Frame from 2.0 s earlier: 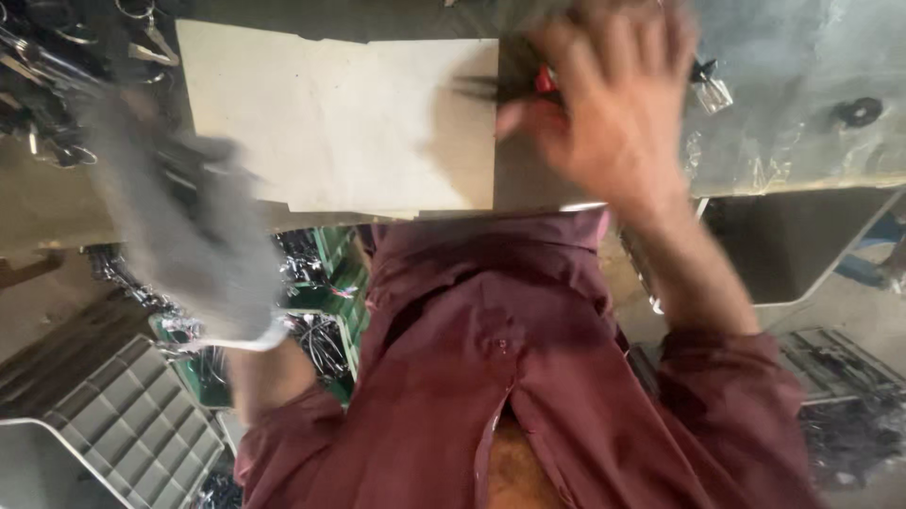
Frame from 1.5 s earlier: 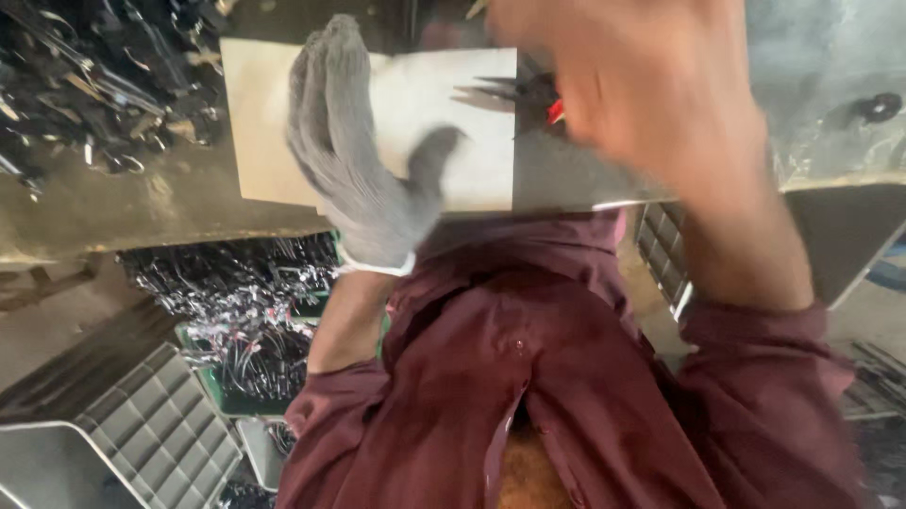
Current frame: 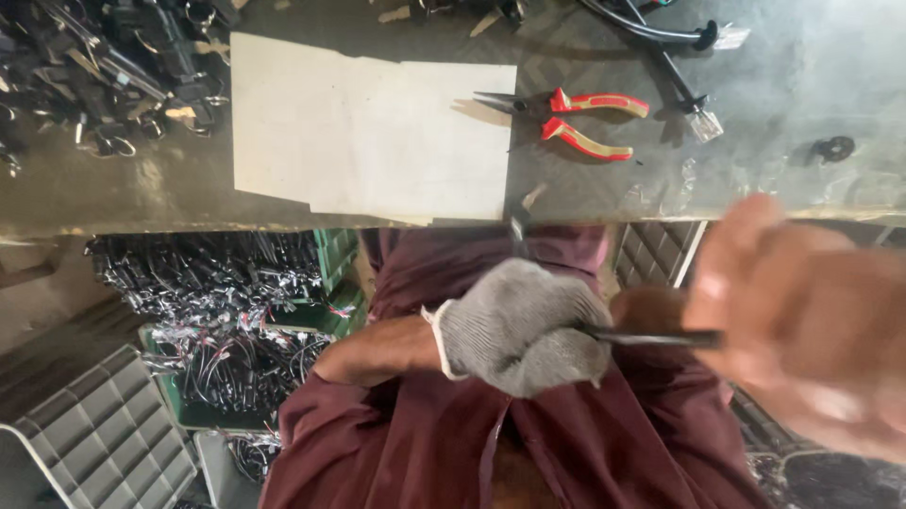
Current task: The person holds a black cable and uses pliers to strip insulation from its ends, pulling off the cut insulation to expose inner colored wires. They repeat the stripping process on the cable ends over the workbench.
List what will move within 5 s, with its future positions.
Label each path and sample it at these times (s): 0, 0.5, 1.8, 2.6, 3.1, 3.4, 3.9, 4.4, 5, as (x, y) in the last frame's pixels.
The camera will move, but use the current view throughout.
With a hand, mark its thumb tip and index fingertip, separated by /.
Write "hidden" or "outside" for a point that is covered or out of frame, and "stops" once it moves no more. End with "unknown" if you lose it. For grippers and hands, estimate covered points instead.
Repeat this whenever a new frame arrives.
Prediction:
red and yellow needle-nose pliers: (558, 116) (558, 116) (558, 116) (558, 116) (558, 116) (621, 126) (541, 197) (529, 200) (539, 219)
black cable with key switch: (612, 335) (437, 157) (407, 136) (385, 182) (437, 107) (498, 127) (559, 143) (507, 137) (560, 147)
left hand: (593, 358)/(601, 339) (503, 163)/(476, 145) (511, 202)/(505, 150) (491, 227)/(494, 227) (442, 183)/(460, 146) (476, 215)/(492, 190) (488, 252)/(480, 173) (509, 239)/(470, 156) (499, 236)/(475, 179)
right hand: (772, 387)/(745, 393) (675, 120)/(757, 29) (523, 200)/(510, 188) (493, 246)/(476, 203) (499, 184)/(559, 102) (564, 152)/(604, 111) (491, 187)/(536, 173) (516, 207)/(532, 183) (541, 222)/(555, 209)

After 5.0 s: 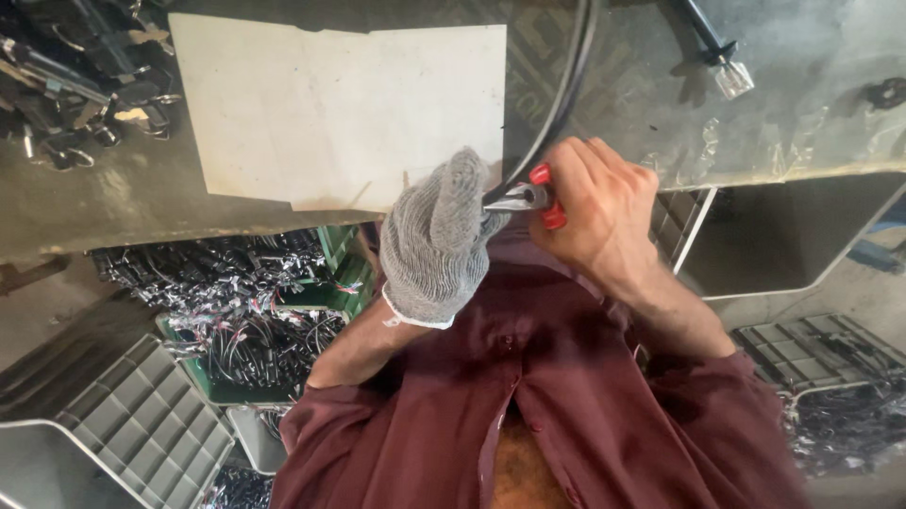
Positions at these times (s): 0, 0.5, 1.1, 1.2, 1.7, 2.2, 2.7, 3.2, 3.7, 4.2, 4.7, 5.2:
red and yellow needle-nose pliers: (541, 197) (538, 191) (525, 137) (537, 105) (556, 91) stops
black cable with key switch: (561, 113) (576, 117) (440, 175) (291, 161) hidden hidden hidden hidden hidden hidden hidden hidden
black cable with key switch: hidden hidden hidden hidden (428, 169) (558, 118) (434, 237) (412, 181) (651, 326) (420, 111) (356, 206) (386, 128)
left hand: (499, 215)/(468, 160) (510, 243)/(485, 157) (458, 180)/(413, 95) (349, 155)/(289, 88) (420, 152)/(364, 75) (509, 228)/(505, 206) (350, 220)/(384, 182) (394, 217)/(427, 171) (591, 326)/(603, 306) (452, 153)/(461, 111) (506, 197)/(475, 157) (528, 183)/(507, 139)
right hand: (543, 196)/(559, 182) (501, 178)/(537, 168) (503, 150)/(532, 104) (509, 141)/(551, 74) (587, 120)/(568, 120) (543, 203)/(511, 219) (438, 256)/(461, 231) (476, 220)/(490, 198) (753, 346)/(886, 192) (503, 172)/(516, 108) (519, 189)/(512, 143) (528, 174)/(535, 127)

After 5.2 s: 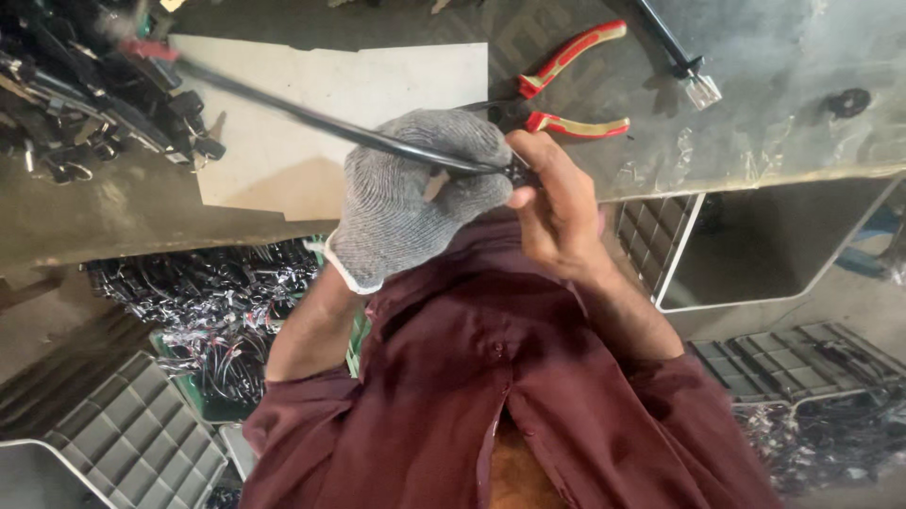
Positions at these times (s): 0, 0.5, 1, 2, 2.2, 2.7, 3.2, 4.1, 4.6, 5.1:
red and yellow needle-nose pliers: (538, 103) (538, 103) (538, 103) (578, 112) (566, 170) (524, 180) (524, 190) (526, 202) (545, 88) (545, 88)
black cable with key switch: (375, 140) (372, 106) (383, 211) (548, 118) (514, 120) (551, 135) (552, 117) (577, 146) (161, 119) hidden
left hand: (513, 191)/(491, 149) (500, 186)/(454, 96) (489, 253)/(499, 206) (466, 202)/(479, 169) (482, 224)/(482, 183) (489, 263)/(469, 162) (480, 212)/(446, 158) (496, 265)/(501, 174) (205, 115)/(96, 27) (453, 86)/(363, 1)
right hand: (515, 183)/(520, 138) (508, 170)/(497, 171) (497, 231)/(460, 213) (525, 155)/(566, 98) (509, 179)/(522, 155) (479, 179)/(523, 157) (500, 180)/(531, 165) (492, 193)/(516, 167) (556, 68)/(557, 26) outside

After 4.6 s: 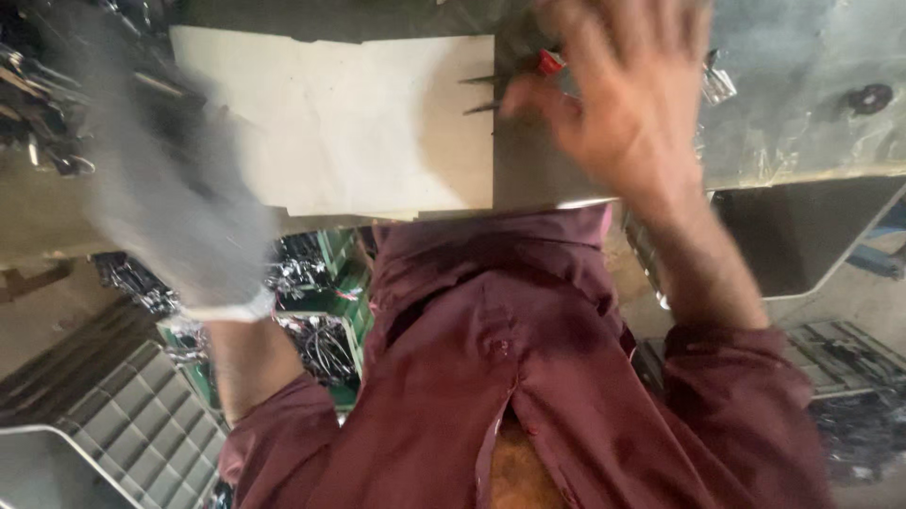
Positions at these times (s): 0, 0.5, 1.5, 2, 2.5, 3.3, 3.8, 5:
black cable with key switch: hidden hidden (417, 260) (536, 253) (430, 222) (371, 213) (375, 206) (366, 130)
left hand: (207, 110)/(95, 19) (459, 80)/outside (319, 253)/(374, 177) (571, 307)/(588, 292) (485, 208)/(487, 167) (467, 220)/(440, 196) (502, 213)/(473, 146) (476, 180)/(488, 174)
right hand: (565, 61)/(566, 17) outside (432, 277)/(466, 265) (675, 384)/(611, 371) (745, 182)/(894, 96) (502, 200)/(502, 158) (507, 213)/(517, 163) (482, 202)/(482, 143)

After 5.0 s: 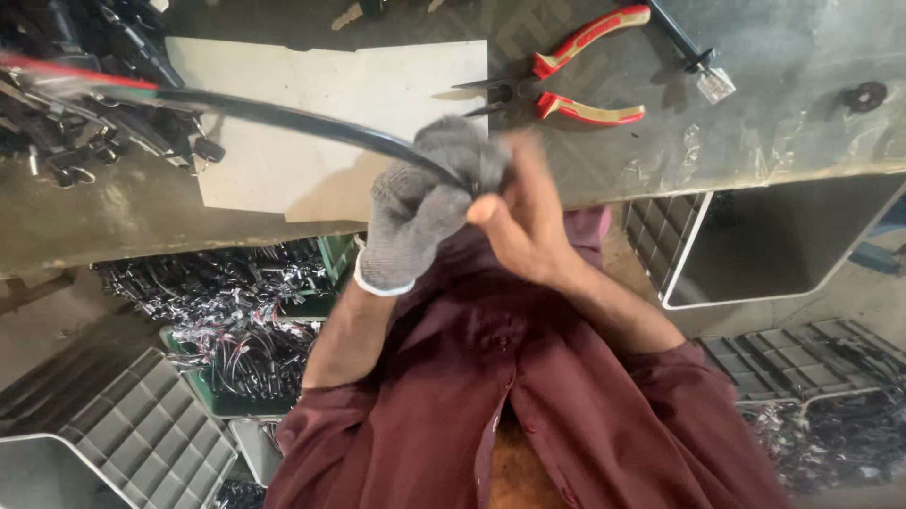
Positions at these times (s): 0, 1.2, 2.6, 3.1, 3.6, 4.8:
red and yellow needle-nose pliers: (551, 85) (529, 177) (527, 208) (528, 96) stops
black cable with key switch: (361, 136) (524, 121) (558, 146) (78, 76) hidden hidden
black cable with key switch: hidden hidden hidden hidden (472, 18) (453, 264)
left hand: (472, 184)/(484, 178) (477, 218)/(491, 149) (496, 292)/(498, 182) (109, 106)/outside (517, 143)/(404, 28) (468, 153)/(494, 114)
right hand: (478, 206)/(478, 147) (476, 174)/(523, 144) (490, 185)/(517, 163) unknown

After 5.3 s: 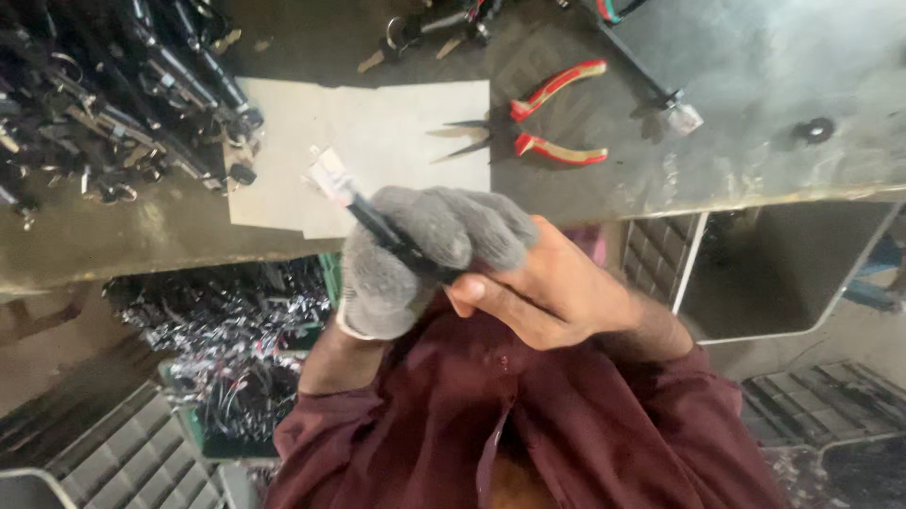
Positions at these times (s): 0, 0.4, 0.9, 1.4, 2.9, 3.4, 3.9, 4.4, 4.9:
black cable with key switch: (432, 269) (460, 231) (608, 319) (412, 157) (371, 188) (534, 158) (423, 143) (368, 178) (336, 246)
left hand: (400, 250)/(454, 225) (429, 265)/(435, 236) (592, 344)/(590, 313) (460, 210)/(468, 193) (364, 200)/(407, 209) (506, 220)/(519, 205) (435, 193)/(460, 192) (415, 197)/(414, 174) (462, 247)/(436, 215)
right hand: (479, 287)/(472, 283) (498, 254)/(508, 215) outside/(770, 325) (478, 184)/(450, 170) (517, 213)/(498, 148) (546, 102)/(517, 115) (481, 148)/(470, 48) (474, 250)/(475, 208) (494, 235)/(472, 193)

